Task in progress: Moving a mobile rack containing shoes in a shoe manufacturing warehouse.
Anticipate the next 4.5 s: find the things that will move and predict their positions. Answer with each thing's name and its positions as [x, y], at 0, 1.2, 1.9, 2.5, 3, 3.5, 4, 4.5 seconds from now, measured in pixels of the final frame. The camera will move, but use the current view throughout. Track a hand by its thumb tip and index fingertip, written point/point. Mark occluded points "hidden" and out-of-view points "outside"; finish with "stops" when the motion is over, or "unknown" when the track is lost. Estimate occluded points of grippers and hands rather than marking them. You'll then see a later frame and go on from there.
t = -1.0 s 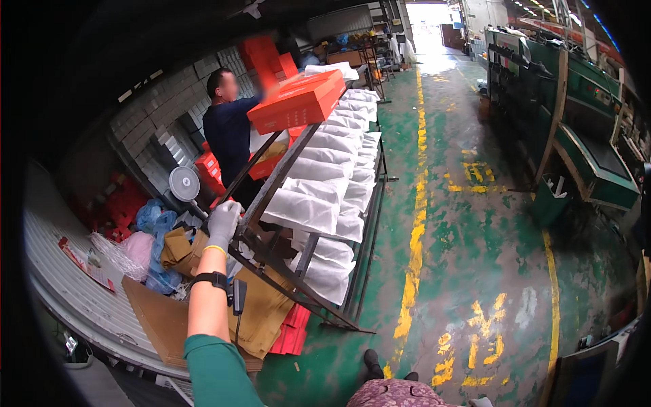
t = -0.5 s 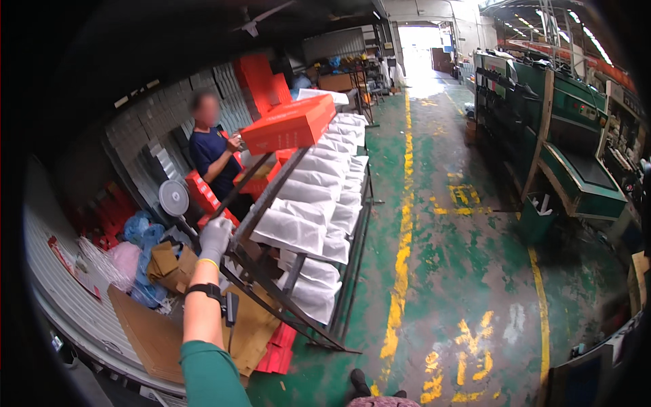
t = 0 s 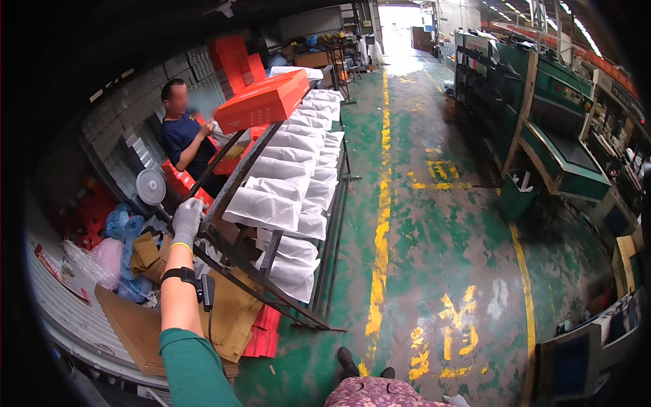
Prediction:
right hand: [440, 399]/[443, 404] [445, 398]/[444, 399] [444, 391]/[444, 396] [443, 394]/[443, 402] [449, 393]/[449, 401] [446, 394]/[449, 395] [449, 399]/[447, 400] [453, 390]/[454, 392]

